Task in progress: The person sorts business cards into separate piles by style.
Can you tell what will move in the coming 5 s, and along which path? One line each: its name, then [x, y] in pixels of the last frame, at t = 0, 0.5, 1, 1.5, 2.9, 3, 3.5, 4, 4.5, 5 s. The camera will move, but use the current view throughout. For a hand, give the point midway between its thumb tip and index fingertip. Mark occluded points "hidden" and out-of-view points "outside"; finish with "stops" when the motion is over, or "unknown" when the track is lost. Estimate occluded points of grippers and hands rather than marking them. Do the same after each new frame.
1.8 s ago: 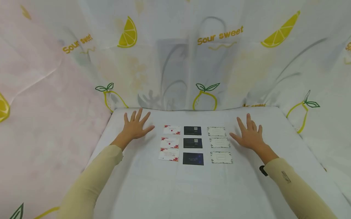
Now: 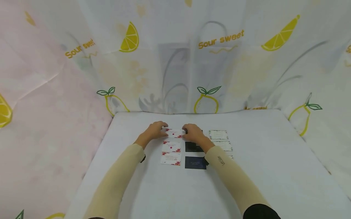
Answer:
right hand: [179, 133] [174, 133] [175, 133] [171, 133] [169, 134] stops

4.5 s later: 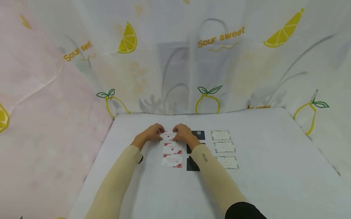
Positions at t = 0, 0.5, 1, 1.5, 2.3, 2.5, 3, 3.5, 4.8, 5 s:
left hand: [160, 135] [160, 135] [160, 135] [160, 136] [160, 135] [159, 135] [162, 140] [165, 144] [165, 149] [165, 149]
right hand: [170, 135] [170, 135] [169, 136] [169, 136] [171, 135] [170, 136] [174, 145] [175, 145] [174, 149] [174, 150]

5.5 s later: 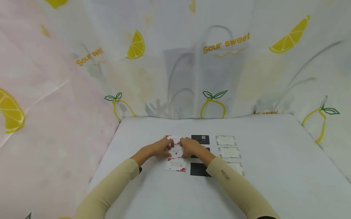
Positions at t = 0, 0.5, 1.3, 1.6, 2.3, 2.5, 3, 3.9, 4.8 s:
white card with red flowers and heart: [176, 152] [176, 151] [175, 149] [175, 146] [171, 143] [172, 143] [172, 138] stops
left hand: [170, 152] [170, 151] [169, 150] [168, 148] [164, 144] [165, 144] [165, 139] stops
right hand: [178, 153] [177, 152] [177, 146] [177, 144] [173, 145] [173, 144] [174, 139] stops

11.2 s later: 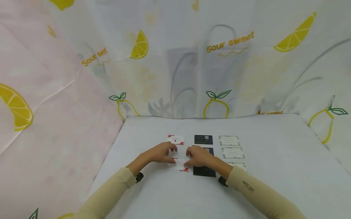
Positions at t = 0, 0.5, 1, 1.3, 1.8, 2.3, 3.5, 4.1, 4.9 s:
white card with red flowers and text: [179, 165] [179, 164] [179, 164] [178, 162] [176, 153] [175, 146] [175, 139] stops
left hand: [173, 158] [173, 164] [173, 164] [172, 164] [172, 154] [169, 147] [169, 140] stops
right hand: [182, 162] [182, 167] [181, 164] [180, 163] [179, 151] [176, 148] [176, 140] stops

